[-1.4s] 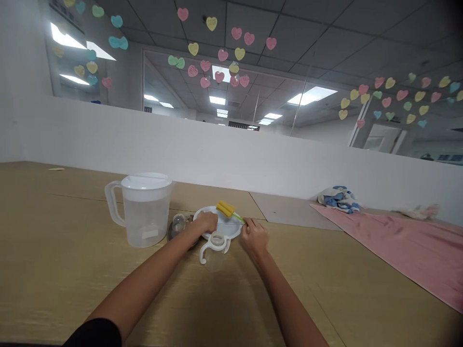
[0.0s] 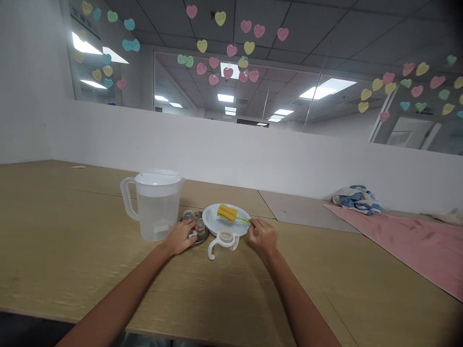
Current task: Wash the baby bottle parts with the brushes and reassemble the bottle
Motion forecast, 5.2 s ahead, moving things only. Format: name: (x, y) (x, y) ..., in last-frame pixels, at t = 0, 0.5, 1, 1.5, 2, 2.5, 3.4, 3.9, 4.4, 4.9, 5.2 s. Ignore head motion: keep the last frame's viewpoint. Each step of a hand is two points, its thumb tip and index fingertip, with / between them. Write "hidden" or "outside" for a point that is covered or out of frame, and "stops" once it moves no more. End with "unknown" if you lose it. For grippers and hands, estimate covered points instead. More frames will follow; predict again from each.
yellow sponge brush with green handle: (234, 216) (235, 216) (238, 214) (243, 216) (247, 215) (249, 230) (255, 223) (233, 190) (234, 200) (265, 231) (256, 229)
clear baby bottle with white handles: (225, 248) (225, 248) (225, 248) (227, 247) (228, 249) (225, 250) (221, 241) (211, 203) (221, 208) (223, 213) (225, 246)
left hand: (195, 235)/(197, 235) (191, 234)/(195, 230) (214, 228)/(218, 223) (230, 246)/(229, 232) (232, 249)/(226, 227) (230, 249)/(228, 232) (229, 239)/(226, 223) (224, 208)/(225, 196) (226, 213)/(234, 201) (223, 205)/(220, 199) (230, 251)/(226, 230)
right hand: (254, 225)/(249, 222) (254, 225)/(249, 222) (256, 224)/(250, 221) (262, 225)/(256, 227) (264, 226)/(259, 228) (268, 232)/(269, 237) (274, 226)/(272, 231) (251, 197)/(254, 200) (257, 210)/(259, 216) (276, 245)/(277, 249) (259, 213)/(259, 221)

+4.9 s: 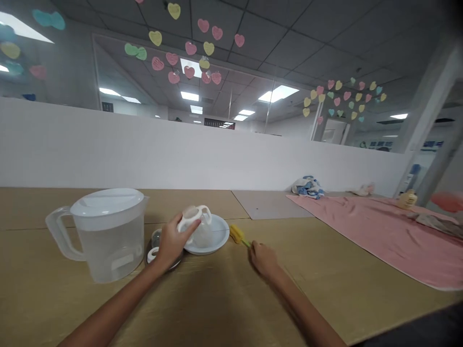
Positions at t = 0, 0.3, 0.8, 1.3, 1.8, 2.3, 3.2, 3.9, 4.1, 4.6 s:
clear baby bottle with white handles: (198, 227) (204, 263) stops
clear nipple with straw: (172, 247) (172, 247) hidden hidden hidden hidden hidden hidden hidden (189, 227)
thin wire straw brush: (205, 238) (205, 238) (205, 238) (200, 229) (193, 231) (194, 228) (193, 229) (193, 229) (193, 229) (208, 215)
left hand: (197, 221)/(194, 213) (210, 269)/(203, 247) (191, 254)/(181, 233) (171, 244)/(169, 242) (177, 244)/(169, 240) (178, 245)/(169, 247) (180, 245)/(171, 247) (167, 241)/(170, 239) (162, 232)/(164, 223) (192, 227)/(195, 228)
right hand: (253, 247)/(254, 249) (234, 218)/(235, 226) (228, 227)/(227, 226) (204, 218)/(202, 223) (196, 213)/(195, 223) (201, 205)/(201, 218) (202, 204)/(202, 216) (203, 204)/(203, 215) (204, 202)/(203, 214) (227, 180)/(224, 201)

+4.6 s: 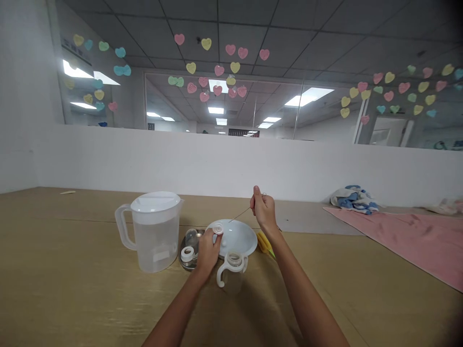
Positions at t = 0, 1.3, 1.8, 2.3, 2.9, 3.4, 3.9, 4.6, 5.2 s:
clear nipple with straw: (217, 231) (221, 238) (220, 238) (221, 238) (221, 240) (222, 238) (222, 239) (224, 239) (222, 245)
thin wire straw brush: (242, 213) (230, 229) (229, 228) (230, 226) hidden hidden hidden (225, 232) (247, 211)
left hand: (220, 231)/(222, 232) (220, 240)/(223, 243) (220, 240)/(223, 243) (221, 239)/(225, 242) (224, 238)/(229, 242) (225, 238)/(228, 245) (228, 238)/(230, 247) (226, 242)/(229, 244) (227, 242)/(229, 249)
right hand: (255, 186)/(252, 207) (233, 202)/(238, 222) (234, 205)/(236, 223) (235, 202)/(236, 221) (214, 219)/(219, 230) (211, 218)/(223, 234) (215, 219)/(222, 230) (219, 210)/(226, 229) (261, 185)/(270, 209)

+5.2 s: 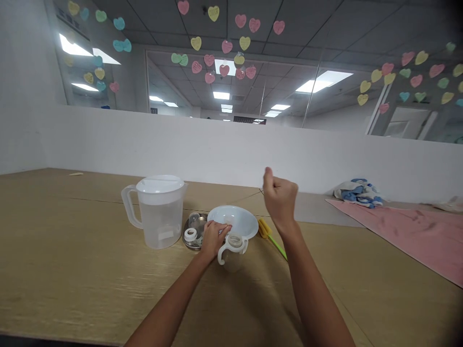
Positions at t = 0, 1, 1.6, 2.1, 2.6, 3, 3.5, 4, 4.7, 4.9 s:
clear nipple with straw: (224, 228) (224, 221) (229, 207) (234, 194) (236, 223) (232, 238) stops
thin wire straw brush: (251, 196) hidden (227, 227) stops
left hand: (229, 226)/(231, 232) (227, 227)/(228, 232) (207, 217)/(211, 217) (200, 216)/(204, 217) (203, 219)/(206, 220) (204, 219)/(206, 221) (203, 229)/(201, 230) (204, 231)/(200, 233) (204, 231)/(201, 224) (205, 232)/(203, 224)

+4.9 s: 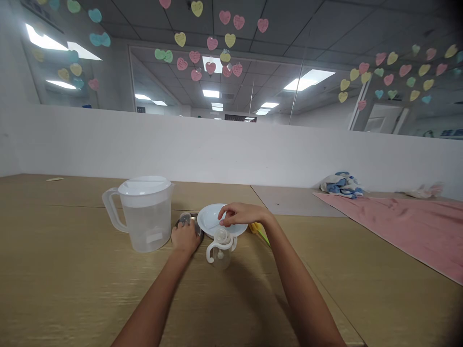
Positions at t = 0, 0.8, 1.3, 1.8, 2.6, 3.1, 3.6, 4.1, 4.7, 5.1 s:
white screw collar ring: hidden (187, 206) (191, 219) (183, 203) (209, 209) (209, 210) (204, 210) (205, 210) (207, 211) (209, 211)
left hand: (196, 232)/(193, 224) (188, 210)/(184, 201) (191, 221)/(192, 214) (191, 209)/(181, 201) (208, 210)/(209, 206) (208, 211)/(209, 207) (205, 207)/(207, 206) (206, 210)/(207, 209) (214, 215)/(207, 206) (215, 217)/(209, 208)
right hand: (220, 225)/(219, 223) (215, 219)/(215, 219) (217, 218)/(216, 217) (213, 221)/(213, 218) (210, 207)/(216, 213) (209, 210)/(214, 204) (211, 204)/(208, 205) (209, 212)/(207, 211) (211, 208)/(209, 206) (214, 204)/(214, 205)

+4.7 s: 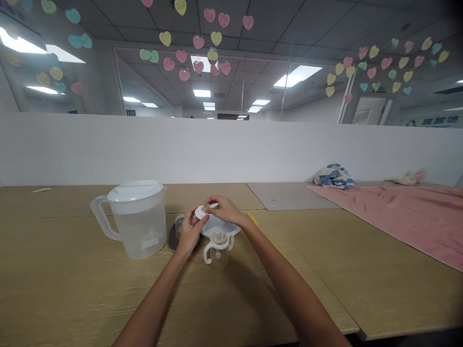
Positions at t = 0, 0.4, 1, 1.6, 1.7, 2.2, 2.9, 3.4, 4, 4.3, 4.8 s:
white screw collar ring: (201, 212) (204, 212) (200, 212) (200, 212) (203, 213) (212, 236) (223, 235) (225, 233) (225, 234) (225, 234) (226, 238)
left hand: (209, 216)/(202, 207) (210, 217)/(204, 209) (206, 214)/(200, 213) (205, 214)/(200, 213) (206, 215)/(202, 212) (201, 219)/(209, 226) (224, 242)/(222, 226) (232, 249)/(227, 226) (235, 249)/(226, 230) (234, 249)/(224, 233) (234, 248)/(222, 235)
right hand: (205, 209)/(204, 207) (208, 204)/(208, 205) (206, 205)/(205, 207) (206, 204)/(205, 205) (206, 205)/(205, 205) (214, 231)/(209, 230) (224, 229)/(222, 227) (218, 227)/(231, 227) (220, 228)/(222, 226) (220, 242)/(218, 222) (216, 243)/(221, 226)

